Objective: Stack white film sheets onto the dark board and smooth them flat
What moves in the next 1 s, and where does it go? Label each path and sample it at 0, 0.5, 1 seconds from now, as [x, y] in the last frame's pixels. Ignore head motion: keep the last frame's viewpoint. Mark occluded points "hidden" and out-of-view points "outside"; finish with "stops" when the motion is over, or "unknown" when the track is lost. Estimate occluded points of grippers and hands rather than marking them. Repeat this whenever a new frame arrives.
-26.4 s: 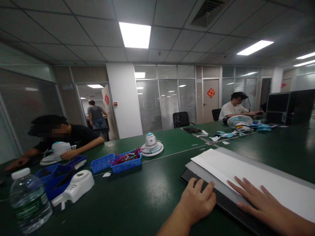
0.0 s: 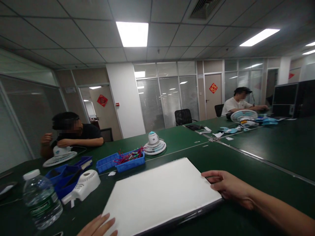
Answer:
white film sheet: [160, 195] [203, 190] [250, 184]
dark rectangular board: [180, 221] [205, 213] [228, 206]

